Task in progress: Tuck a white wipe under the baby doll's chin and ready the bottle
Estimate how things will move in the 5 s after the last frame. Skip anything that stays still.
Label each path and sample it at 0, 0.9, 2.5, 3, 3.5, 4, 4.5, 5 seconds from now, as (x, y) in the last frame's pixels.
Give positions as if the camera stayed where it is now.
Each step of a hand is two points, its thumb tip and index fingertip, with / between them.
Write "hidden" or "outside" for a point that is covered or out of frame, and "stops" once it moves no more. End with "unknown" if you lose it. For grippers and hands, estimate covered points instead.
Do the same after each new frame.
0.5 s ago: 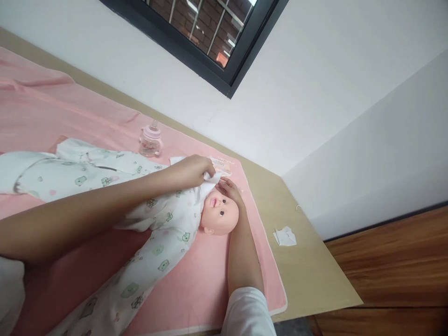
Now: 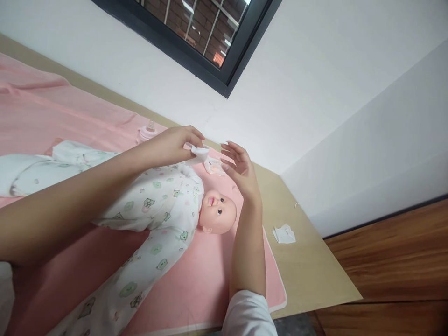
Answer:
white wipe: (200, 153) (221, 170) (218, 165) (218, 165) (218, 165) (218, 165) (218, 165) hidden
baby bottle with pink handles: (147, 136) (147, 136) hidden hidden (148, 139) (176, 120) (202, 150) (201, 157)
clear bottle cap: hidden (236, 189) hidden hidden (245, 181) (243, 149) (239, 145) (221, 144)
left hand: (198, 153)/(201, 154) (152, 116)/(146, 107) unknown
right hand: (222, 163)/(225, 143) (233, 163)/(235, 149) (236, 169)/(241, 162) (235, 187)/(247, 183) (238, 180)/(249, 177) (243, 152)/(251, 136) (227, 151)/(254, 126) (229, 154)/(233, 125)

